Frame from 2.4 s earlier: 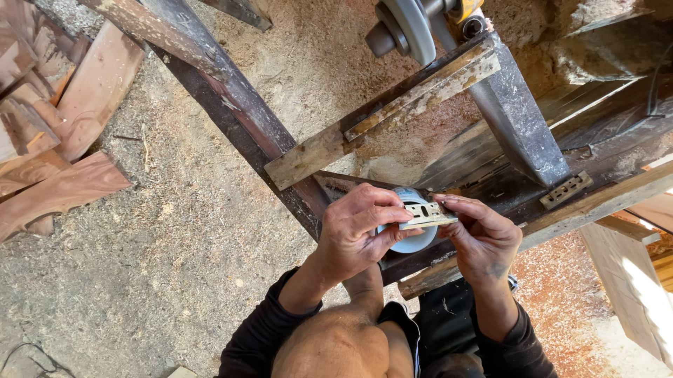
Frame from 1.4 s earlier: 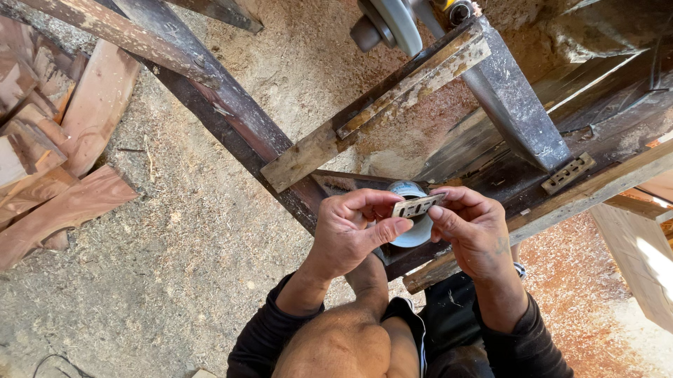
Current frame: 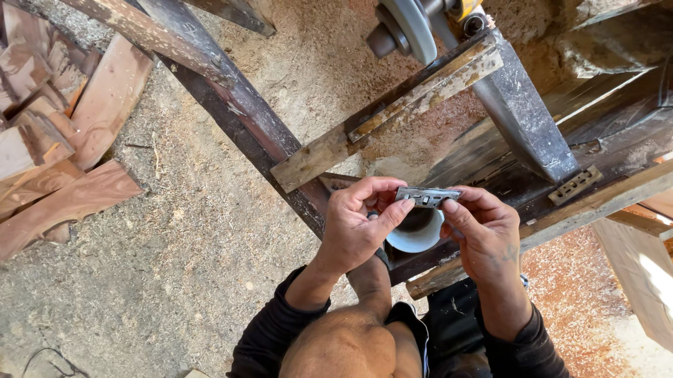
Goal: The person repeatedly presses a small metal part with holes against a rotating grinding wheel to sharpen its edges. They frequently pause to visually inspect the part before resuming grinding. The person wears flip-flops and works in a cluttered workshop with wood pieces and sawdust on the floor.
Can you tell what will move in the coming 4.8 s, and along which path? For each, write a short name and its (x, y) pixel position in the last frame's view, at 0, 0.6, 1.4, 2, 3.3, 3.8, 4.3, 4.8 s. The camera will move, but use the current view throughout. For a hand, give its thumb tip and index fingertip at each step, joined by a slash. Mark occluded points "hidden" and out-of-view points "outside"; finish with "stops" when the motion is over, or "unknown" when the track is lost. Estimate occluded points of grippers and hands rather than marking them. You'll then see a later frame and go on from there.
small metal blade with holes: (427, 196) (434, 142) (424, 79) (438, 68) (448, 62) (432, 71) (419, 82) (418, 82)
left hand: (407, 204)/(405, 187) (415, 152)/(412, 151) (406, 89)/(396, 94) (431, 73)/(420, 77) (430, 82)/(416, 82) (427, 76)/(414, 81) (412, 87)/(401, 92) (414, 86)/(402, 92)
right hand: (451, 205)/(449, 192) (454, 140)/(450, 130) (461, 81)/(475, 56) (444, 70)/(460, 45) (458, 53)/(475, 32) (437, 74)/(463, 40) (423, 84)/(462, 36) (422, 83)/(458, 37)

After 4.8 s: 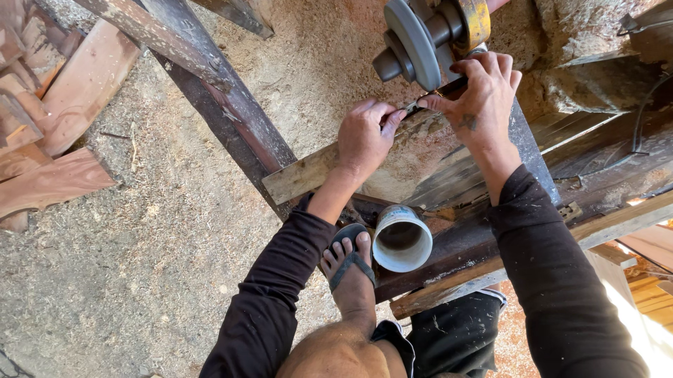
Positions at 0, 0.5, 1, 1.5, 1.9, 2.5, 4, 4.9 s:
small metal blade with holes: (413, 106) (434, 94) (444, 89) (443, 90) (429, 96) (414, 106) (441, 90) (426, 96)
left hand: (409, 110)/(397, 113) (425, 101)/(414, 102) (418, 108)/(403, 106) (425, 106)/(412, 103) (423, 100)/(412, 103) (410, 109)/(398, 112) (415, 109)/(401, 109) (425, 98)/(412, 101)
right hand: (417, 108)/(454, 67) (437, 92)/(455, 71) (452, 79)/(471, 58) (451, 81)/(471, 61) (433, 96)/(456, 72) (414, 111)/(451, 74) (446, 88)/(475, 57) (424, 101)/(455, 65)

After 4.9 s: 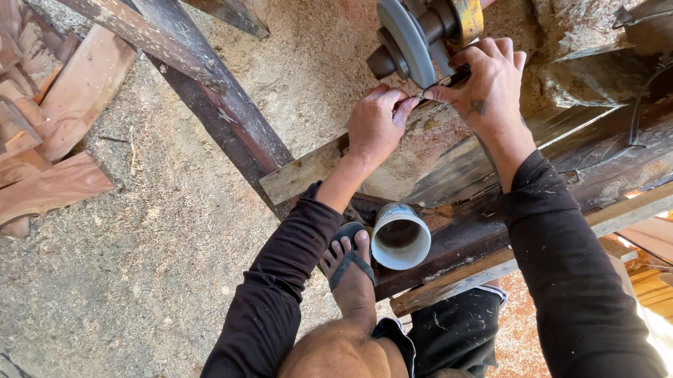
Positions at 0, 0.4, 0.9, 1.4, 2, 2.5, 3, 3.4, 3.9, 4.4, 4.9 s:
small metal blade with holes: (424, 93) (409, 103) (406, 106) (427, 92) (439, 85) (431, 91) (416, 99) (406, 105) (420, 96) (433, 90) (442, 84)
left hand: (422, 95)/(410, 99) (410, 103)/(396, 107) (404, 108)/(392, 113) (421, 98)/(407, 99) (412, 103)/(398, 103) (422, 102)/(408, 100) (414, 99)/(402, 103) (403, 107)/(392, 110) (415, 98)/(405, 104) stops
right hand: (421, 98)/(452, 61) (405, 104)/(449, 54) (402, 110)/(441, 56) (427, 97)/(453, 66) (443, 83)/(472, 51) (433, 90)/(460, 62) (414, 101)/(455, 57) (400, 105)/(446, 56) (417, 100)/(446, 68) (434, 85)/(465, 59) (443, 77)/(474, 51)

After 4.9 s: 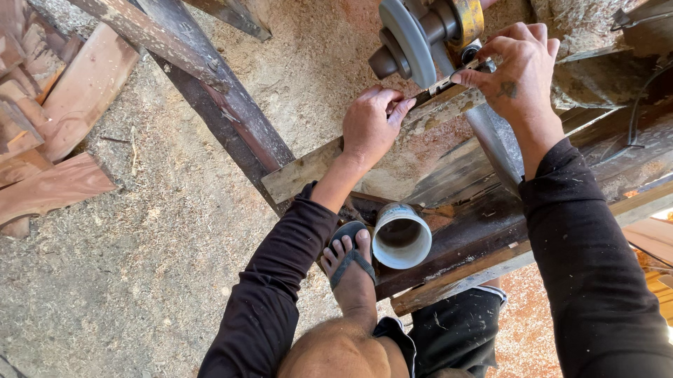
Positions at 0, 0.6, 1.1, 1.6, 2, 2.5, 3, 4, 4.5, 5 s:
small metal blade with holes: (443, 84) (425, 94) (409, 103) (407, 103) (427, 93) (438, 87) (432, 90) (413, 100) hidden hidden
left hand: (414, 102)/(401, 103) (422, 95)/(409, 99) (409, 104)/(395, 108) (404, 108)/(392, 113) (423, 96)/(412, 100) (419, 101)/(403, 100) (425, 101)/(411, 101) (399, 110)/(387, 116) (390, 206)/(390, 205) (418, 252)/(418, 247)
right hand: (444, 78)/(474, 52) (421, 95)/(453, 63) (403, 101)/(451, 49) (402, 104)/(449, 49) (423, 95)/(450, 66) (440, 80)/(468, 53) (430, 87)/(459, 59) (503, 213)/(514, 209) (514, 212)/(522, 209) (517, 211)/(523, 209)

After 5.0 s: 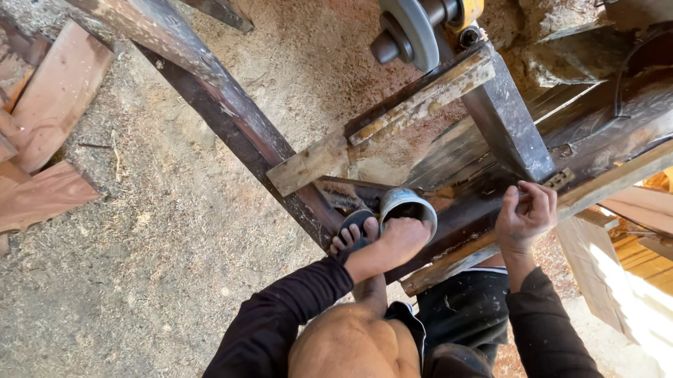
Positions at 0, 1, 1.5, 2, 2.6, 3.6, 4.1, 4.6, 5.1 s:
small metal blade with holes: hidden hidden hidden hidden (453, 204) (424, 169) (434, 185) (437, 176) (422, 105)
left hand: (420, 234)/(419, 230) (368, 183)/(342, 173) (444, 166)/(435, 159) (448, 201)/(449, 184) (446, 212)/(457, 199) (416, 176)/(413, 166) (415, 199)/(418, 185) (419, 189)/(416, 175) (402, 117)/(397, 119)
right hand: (514, 186)/(519, 184) (492, 127)/(498, 125) unknown

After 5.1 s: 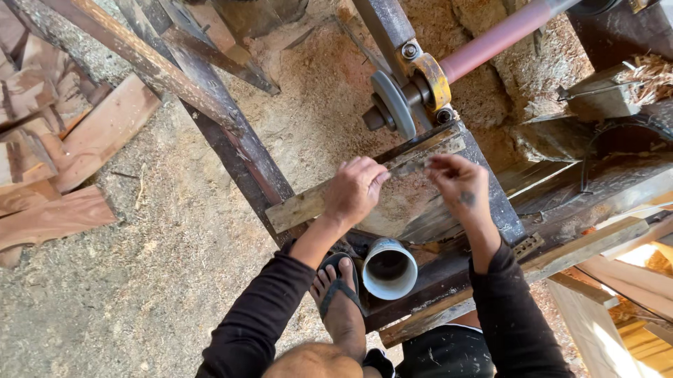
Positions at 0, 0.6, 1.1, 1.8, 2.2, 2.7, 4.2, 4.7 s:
small metal blade with holes: (409, 166) (401, 149) (415, 142) (420, 138) (423, 138) (411, 146) (417, 142) (425, 135)
left hand: (390, 174)/(386, 176) (389, 154)/(382, 156) (411, 145)/(399, 145) (397, 152)/(385, 153) (407, 151)/(394, 150) (406, 148)/(397, 150) (399, 150)/(386, 149) (399, 152)/(387, 151)
right hand: (429, 172)/(430, 163) (422, 155)/(434, 128) (414, 145)/(428, 124) (424, 134)/(437, 118) (426, 130)/(441, 115) (413, 146)/(430, 124) (422, 137)/(439, 124) (429, 129)/(446, 117)

